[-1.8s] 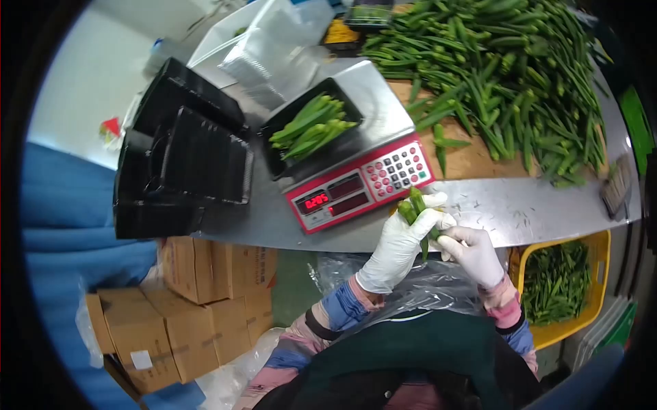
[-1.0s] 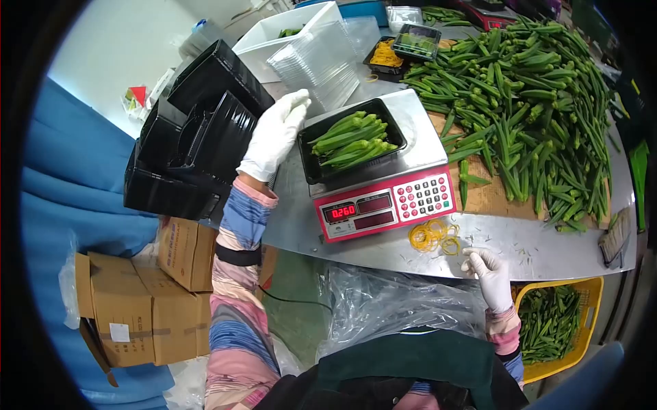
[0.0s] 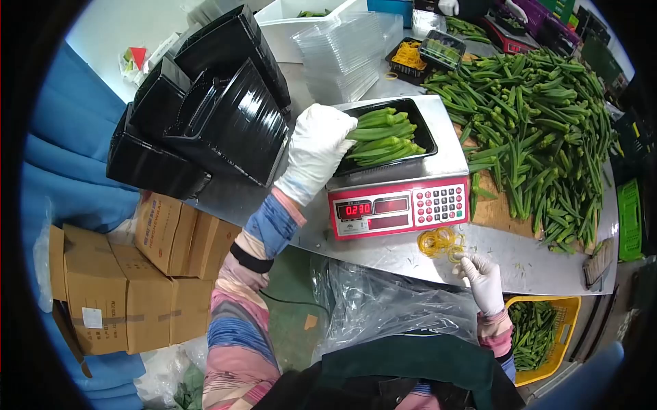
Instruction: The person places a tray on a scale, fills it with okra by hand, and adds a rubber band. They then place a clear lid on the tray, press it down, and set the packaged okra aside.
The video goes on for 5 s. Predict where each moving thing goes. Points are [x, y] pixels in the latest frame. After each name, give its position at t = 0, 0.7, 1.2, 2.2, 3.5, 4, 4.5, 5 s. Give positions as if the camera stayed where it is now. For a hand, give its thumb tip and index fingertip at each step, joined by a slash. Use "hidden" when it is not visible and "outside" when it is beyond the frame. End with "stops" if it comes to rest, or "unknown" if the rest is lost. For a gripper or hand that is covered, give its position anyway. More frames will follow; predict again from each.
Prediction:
dark green okra pod: hidden hidden hidden hidden [483, 235] [372, 85] [407, 101] hidden
short okra pod: [485, 193] [485, 193] [485, 193] [485, 193] [485, 193] [485, 193] [485, 193] [503, 199]
left hand: [349, 140]/[356, 122] [342, 144]/[353, 132] [302, 112]/[309, 102] [525, 266]/[545, 243] [482, 248]/[488, 229] [368, 96]/[369, 80] [395, 111]/[399, 96] [395, 63]/[397, 51]
right hand: [461, 261]/[456, 257] [457, 262]/[452, 258] [452, 262]/[447, 258] [466, 259]/[464, 256] [468, 261]/[457, 265] [469, 255]/[459, 250] [467, 242]/[458, 237] [525, 204]/[520, 200]

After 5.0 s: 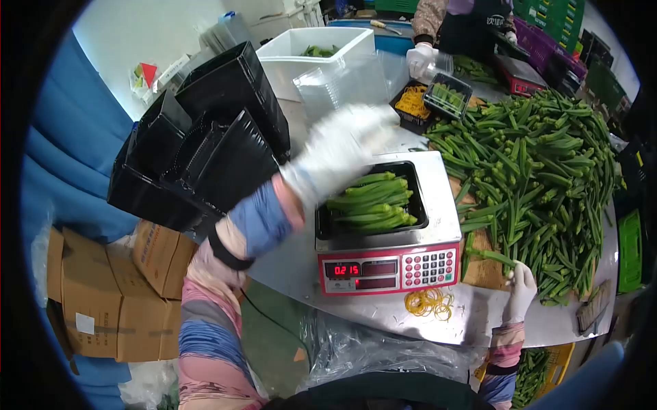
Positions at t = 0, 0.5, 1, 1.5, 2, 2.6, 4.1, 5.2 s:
short okra pod: [497, 257] [502, 270] [493, 267] [497, 269] hidden hidden hidden hidden
clear plastic lid: hidden [347, 70] [351, 70] [351, 88] [375, 45] [333, 183] [371, 197] [401, 203]
black plastic tray of okra: [372, 202] [372, 202] [372, 202] [372, 202] [372, 202] [372, 202] [372, 202] [400, 207]
left hand: [389, 134]/[393, 119] [346, 69]/[341, 67] [344, 72]/[347, 70] [331, 74]/[330, 73] [330, 26]/[332, 20] [253, 157]/[275, 145] [320, 181]/[327, 167] [387, 227]/[353, 176]
right hand: [517, 266]/[513, 262] [517, 279]/[524, 271] [502, 283]/[508, 272] [508, 284]/[513, 277] [504, 247]/[509, 238] [410, 164]/[400, 153] [410, 177]/[413, 162] [441, 189]/[438, 165]

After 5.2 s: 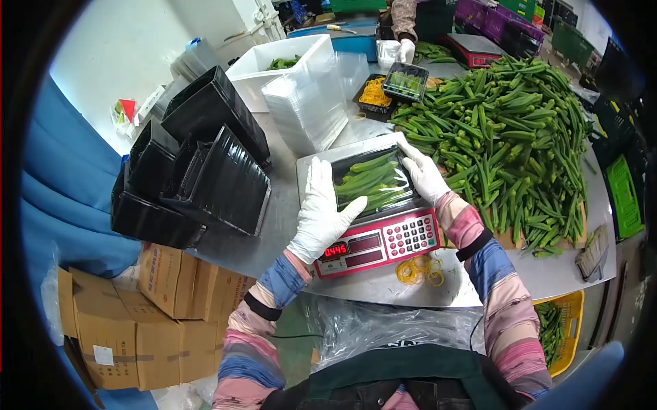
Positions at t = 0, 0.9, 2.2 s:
left hand: [360, 202]/[323, 164] [324, 217]/[325, 212] [324, 162]/[330, 167]
right hand: [405, 162]/[399, 142] [415, 195]/[412, 199] [398, 144]/[406, 156]

